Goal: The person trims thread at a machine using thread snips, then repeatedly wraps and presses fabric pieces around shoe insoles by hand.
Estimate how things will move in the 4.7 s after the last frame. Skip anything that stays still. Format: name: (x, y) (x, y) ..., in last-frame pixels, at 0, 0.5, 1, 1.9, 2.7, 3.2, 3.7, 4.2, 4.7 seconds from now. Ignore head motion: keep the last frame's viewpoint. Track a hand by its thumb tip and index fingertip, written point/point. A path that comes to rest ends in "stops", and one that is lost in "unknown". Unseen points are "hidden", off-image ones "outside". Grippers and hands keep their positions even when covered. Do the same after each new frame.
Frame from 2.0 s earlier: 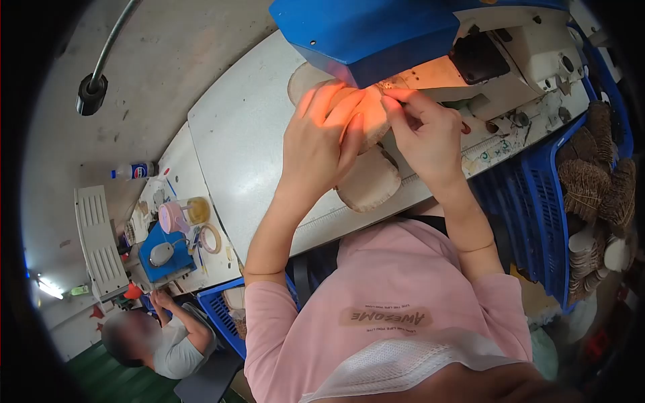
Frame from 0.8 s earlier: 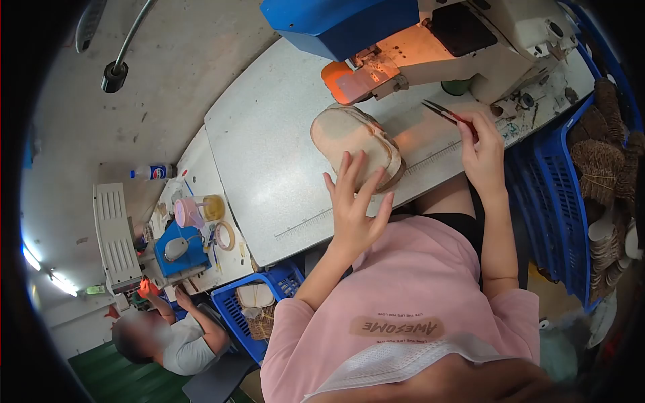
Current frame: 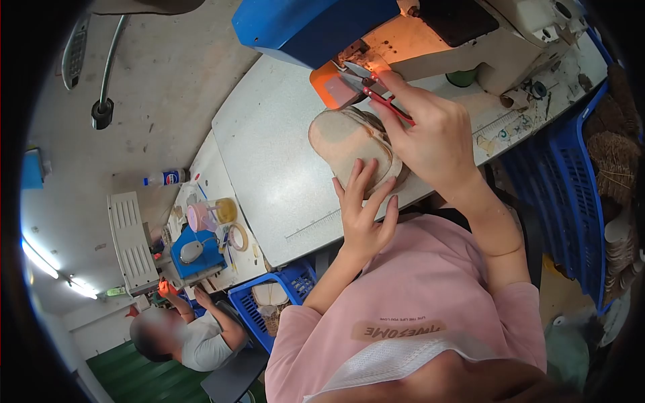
red thread snips: (375, 93) (371, 85) (374, 81) (372, 79) (376, 82) (379, 71) (386, 64) stops
right hand: (378, 104)/(381, 74) (374, 103)/(375, 71) (381, 99)/(380, 70) (388, 102)/(378, 67) (389, 100)/(383, 70) (391, 86)/(389, 64) (399, 80)/(393, 62) stops

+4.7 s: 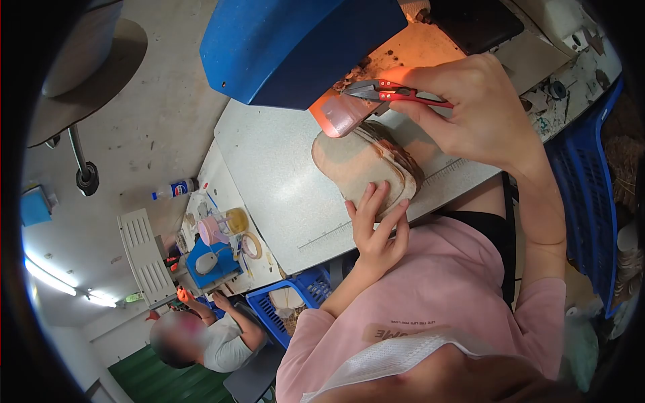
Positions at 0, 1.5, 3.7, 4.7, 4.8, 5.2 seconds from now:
red thread snips: (394, 92) (373, 124) (405, 85) (415, 93) (404, 97) (396, 104)
right hand: (406, 103)/(399, 82) (385, 140)/(379, 107) (409, 94)/(407, 69) (422, 104)/(418, 75) (412, 111)/(407, 81) (409, 124)/(401, 89)

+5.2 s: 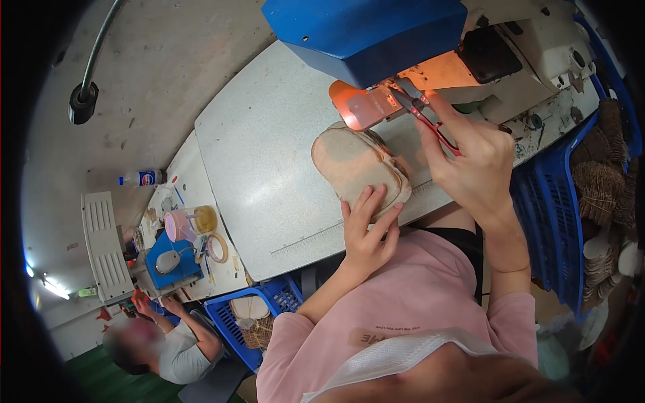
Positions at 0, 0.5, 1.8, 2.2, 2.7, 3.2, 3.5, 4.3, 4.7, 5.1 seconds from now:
red thread snips: (421, 109) (410, 106) (428, 104) (433, 101) (434, 102) (436, 93) (434, 88) (449, 86) (459, 93) (464, 90)
right hand: (427, 127)/(429, 97) (416, 121)/(414, 95) (425, 114)/(431, 91) (431, 109)/(437, 88) (433, 112)/(438, 95) (436, 103)/(440, 86) (433, 92)/(437, 86) (447, 96)/(456, 75) (458, 101)/(462, 78) (460, 103)/(464, 83)

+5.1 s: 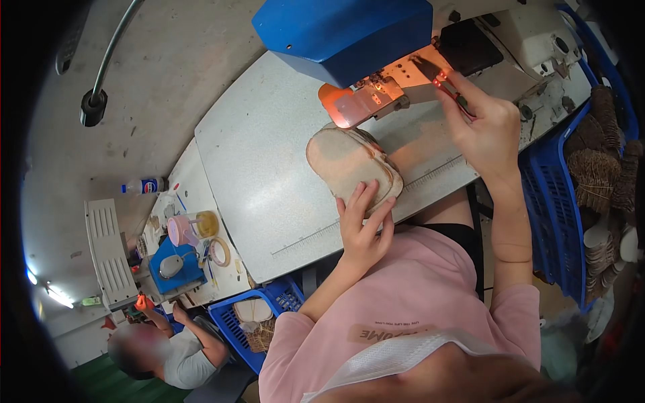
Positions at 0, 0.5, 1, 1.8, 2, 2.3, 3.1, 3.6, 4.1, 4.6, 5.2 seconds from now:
red thread snips: (443, 84) (423, 94) (428, 82) (414, 106) (412, 111) (427, 106) (399, 112) (386, 119) (395, 116) (411, 111) (439, 142)
right hand: (441, 96)/(443, 76) (422, 100)/(426, 79) (423, 90)/(430, 73) (415, 115)/(418, 91) (417, 116)/(421, 91) (427, 112)/(430, 87) (402, 119)/(402, 95) (396, 119)/(396, 101) (404, 120)/(407, 97) (418, 116)/(423, 95) (438, 144)/(447, 129)

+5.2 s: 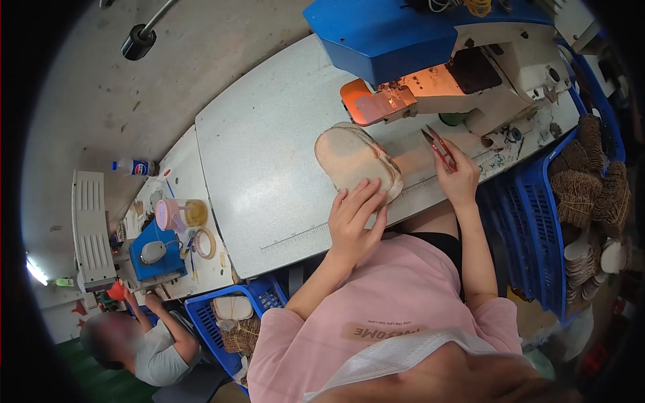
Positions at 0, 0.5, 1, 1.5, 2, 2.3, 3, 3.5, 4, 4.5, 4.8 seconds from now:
red thread snips: (439, 149) (440, 123) stops
leopard-print fabric piece with beige backing: (356, 164) (355, 164) (359, 166) (358, 133) (358, 115) (351, 103) (353, 96) (343, 85) (338, 106) (353, 108) (363, 121)
left hand: (379, 208)/(382, 195) (340, 159)/(325, 136) (337, 163)/(329, 150) (340, 121)/(338, 105) (369, 122)/(376, 99) (365, 115)/(367, 96) (360, 111)/(370, 100) (359, 107)/(365, 97) (367, 121)/(371, 102) (375, 123)/(367, 96) (388, 139)/(372, 104)
right hand: (436, 154)/(445, 141) (386, 176)/(390, 162) (381, 172)/(383, 151) (388, 130)/(392, 127) (402, 103)/(404, 105) (393, 98)/(396, 100) (413, 112)/(412, 103) (414, 116)/(411, 106) (413, 121)/(409, 110) (410, 123)/(406, 115) (398, 123)/(401, 126)

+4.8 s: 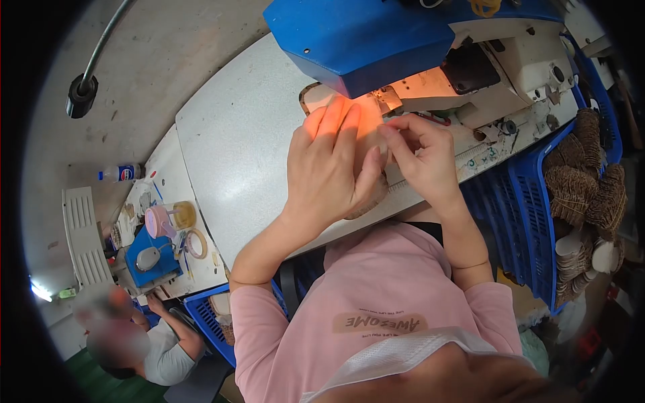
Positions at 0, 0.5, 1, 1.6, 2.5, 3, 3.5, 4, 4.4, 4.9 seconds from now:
leopard-print fabric piece with beige backing: (342, 129) (325, 139) (331, 179) (307, 198) (278, 208) (278, 203) stops
left hand: (370, 150)/(351, 110) (330, 161)/(336, 132) (336, 213)/(342, 191) (283, 205)/(303, 177) (309, 190)/(289, 167) (331, 168)/(314, 143) (330, 167)/(314, 137) (332, 168)/(316, 130) (327, 162)/(319, 132) (335, 179)/(332, 168)
right hand: (381, 130)/(385, 132) (362, 152)/(367, 152) (365, 181)/(368, 182) (351, 177)/(350, 167) (366, 176)/(369, 152) (361, 183)/(364, 154) (363, 182)/(365, 153) (364, 180)/(365, 154) (363, 181)/(363, 154) (367, 180)/(373, 164)

